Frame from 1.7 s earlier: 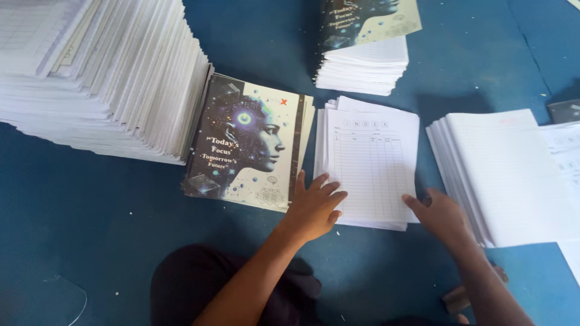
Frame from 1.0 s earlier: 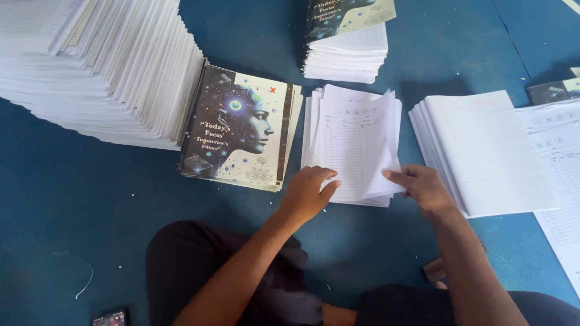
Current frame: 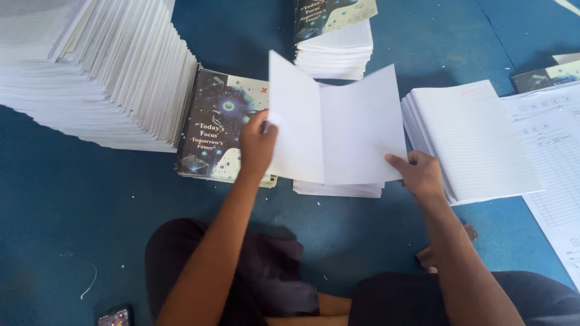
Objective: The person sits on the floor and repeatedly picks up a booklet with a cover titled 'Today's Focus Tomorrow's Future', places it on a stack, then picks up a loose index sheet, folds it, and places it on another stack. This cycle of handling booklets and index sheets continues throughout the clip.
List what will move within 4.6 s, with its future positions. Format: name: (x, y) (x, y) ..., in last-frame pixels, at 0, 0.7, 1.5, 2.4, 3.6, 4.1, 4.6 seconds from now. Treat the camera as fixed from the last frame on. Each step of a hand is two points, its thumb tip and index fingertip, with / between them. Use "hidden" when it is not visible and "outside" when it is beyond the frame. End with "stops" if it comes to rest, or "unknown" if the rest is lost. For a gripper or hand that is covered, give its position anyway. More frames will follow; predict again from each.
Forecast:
folded index sheet: (333, 129) (324, 140) (327, 137) (327, 137) (311, 142) (299, 140) (309, 139)
bundle of ruled pages: (473, 140) (473, 140) (459, 141) (445, 145) (393, 124) (370, 128) (368, 130)
left hand: (275, 129)/(277, 116) (253, 146)/(247, 128) (396, 157)/(404, 165) (413, 167)/(416, 165) (278, 166)/(268, 179) (270, 178)/(269, 190) (299, 169)/(295, 167)
right hand: (388, 158)/(399, 173) (431, 164)/(453, 151) (416, 163)/(433, 153) (469, 159)/(491, 176) (412, 148)/(419, 133) (390, 149)/(394, 133) (387, 152)/(396, 136)

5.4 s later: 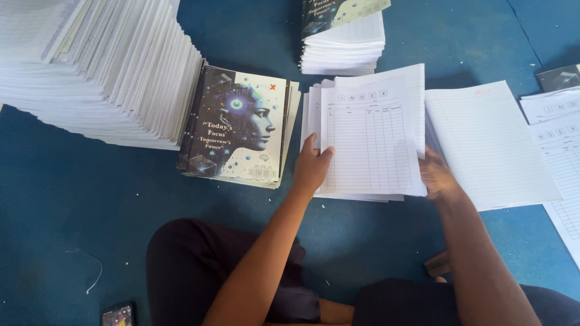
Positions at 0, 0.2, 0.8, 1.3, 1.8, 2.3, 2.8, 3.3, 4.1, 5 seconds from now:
folded index sheet: (370, 138) (367, 135) (366, 132) (365, 134) (362, 135) (355, 137) (343, 129) (336, 125) (318, 98) (353, 127)
left hand: (332, 151)/(313, 134) (326, 138)/(311, 123) (329, 136)/(313, 120) (327, 129)/(310, 113) (326, 130)/(330, 131) (322, 131)/(327, 133) (317, 117)/(323, 116) (303, 121)/(309, 116) (274, 112)/(289, 113) (259, 177)/(264, 163)
right hand: (403, 150)/(401, 143) (402, 149)/(398, 141) (396, 157)/(395, 138) (396, 157)/(395, 140) (393, 159)/(391, 140) (387, 156)/(382, 150) (413, 141)/(384, 156) (364, 166)/(369, 153) (364, 141)/(363, 125) (389, 168)/(388, 155)

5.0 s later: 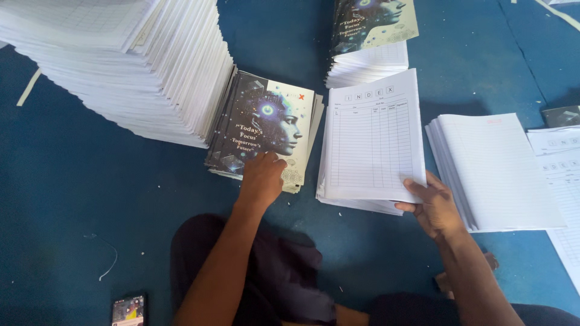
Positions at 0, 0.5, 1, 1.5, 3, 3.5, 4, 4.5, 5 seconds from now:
folded index sheet: (375, 139) (378, 142) (376, 143) (349, 135) hidden hidden hidden hidden hidden
printed notebook cover: (266, 129) (267, 128) (274, 133) (269, 125) (286, 119) (288, 116) (291, 110) (297, 115) (291, 112)
left hand: (278, 178)/(284, 166) (286, 183)/(289, 164) (286, 171)/(284, 170) (281, 148)/(269, 150) (248, 129)/(238, 112) (251, 129)/(238, 111) (252, 126)/(250, 115) (262, 128)/(267, 120) (258, 127)/(261, 117)
right hand: (408, 180)/(404, 168) (410, 184)/(406, 174) (408, 185)/(405, 175) (377, 176)/(378, 164) (328, 162)/(324, 146) (331, 165)/(326, 152) (331, 164)/(327, 151) (339, 173)/(335, 155) (339, 151)/(325, 147)

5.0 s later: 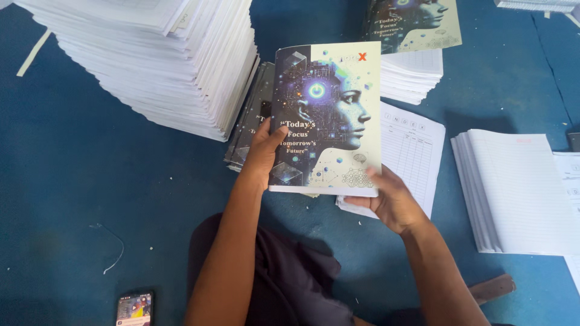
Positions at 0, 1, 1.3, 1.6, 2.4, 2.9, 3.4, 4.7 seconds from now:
printed notebook cover: (326, 116) (422, 3) (422, 0) (412, 18) (406, 26) (411, 23) stops
left hand: (288, 127)/(289, 117) (293, 116)/(302, 112) (295, 118)/(301, 118) (295, 119)/(301, 119) (298, 122)/(302, 122) (312, 129)/(313, 124) (362, 198)/(372, 173) (374, 215)/(374, 180)
right hand: (372, 161)/(354, 154) (451, 41)/(444, 34) (447, 37)/(442, 33) (434, 51)/(430, 51) (423, 64)/(445, 77) (444, 91)/(459, 99) (427, 199)/(441, 201) (421, 203)/(428, 202)

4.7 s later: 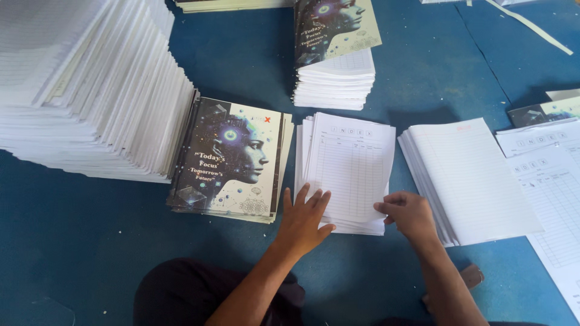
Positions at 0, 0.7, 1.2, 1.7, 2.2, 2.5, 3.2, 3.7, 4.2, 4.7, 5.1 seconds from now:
folded index sheet: (352, 169) (344, 164) (344, 164) (354, 165) (349, 162) (349, 166) (314, 178) (309, 177) stops
bundle of ruled pages: (473, 179) (473, 179) (473, 179) (473, 179) (473, 179) (473, 179) (473, 179) (464, 180) (452, 182) (452, 180) (451, 170)
left hand: (333, 227)/(327, 191) (361, 189)/(339, 186) (355, 180)/(344, 185) (346, 164)/(335, 187) (354, 173)/(350, 181) (347, 170)/(338, 179) (247, 185)/(230, 169) (332, 195)/(334, 195) (424, 195)/(430, 199) (431, 197)/(430, 188) (407, 194)/(405, 179)
right hand: (377, 205)/(385, 203) (357, 201)/(367, 204) (356, 197)/(376, 192) (376, 183)/(402, 176) (384, 177)/(393, 174) (380, 194)/(399, 177) (435, 209)/(454, 193) (435, 209)/(450, 196) (421, 215)/(430, 203) (473, 192)/(500, 186) (473, 186)/(481, 177)

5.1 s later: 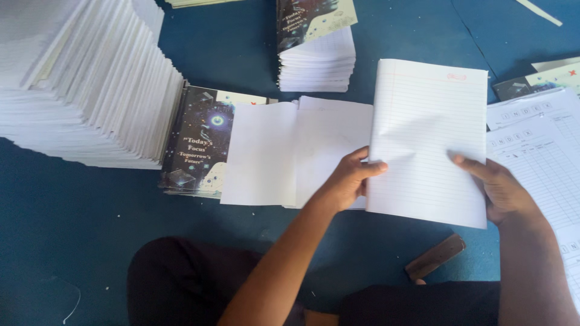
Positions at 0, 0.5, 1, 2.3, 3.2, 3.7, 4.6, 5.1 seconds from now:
folded index sheet: (296, 155) (296, 155) (275, 157) (339, 159) (342, 157) (338, 163) (328, 158) (349, 156)
bundle of ruled pages: (429, 142) (372, 143) (347, 152) hidden hidden hidden hidden hidden
left hand: (387, 167)/(388, 154) (288, 161)/(276, 150) (262, 184)/(225, 155) (295, 156)/(282, 142) (294, 153)/(284, 137) (299, 162)/(307, 161) (294, 158)/(302, 154) (254, 173)/(241, 150)
right hand: (448, 155)/(461, 148) (387, 164)/(398, 153) (364, 166)/(371, 157) (373, 172)/(368, 172) (372, 171)/(364, 170) (373, 177)/(364, 177) (357, 172)/(357, 172) (367, 175)/(373, 162)

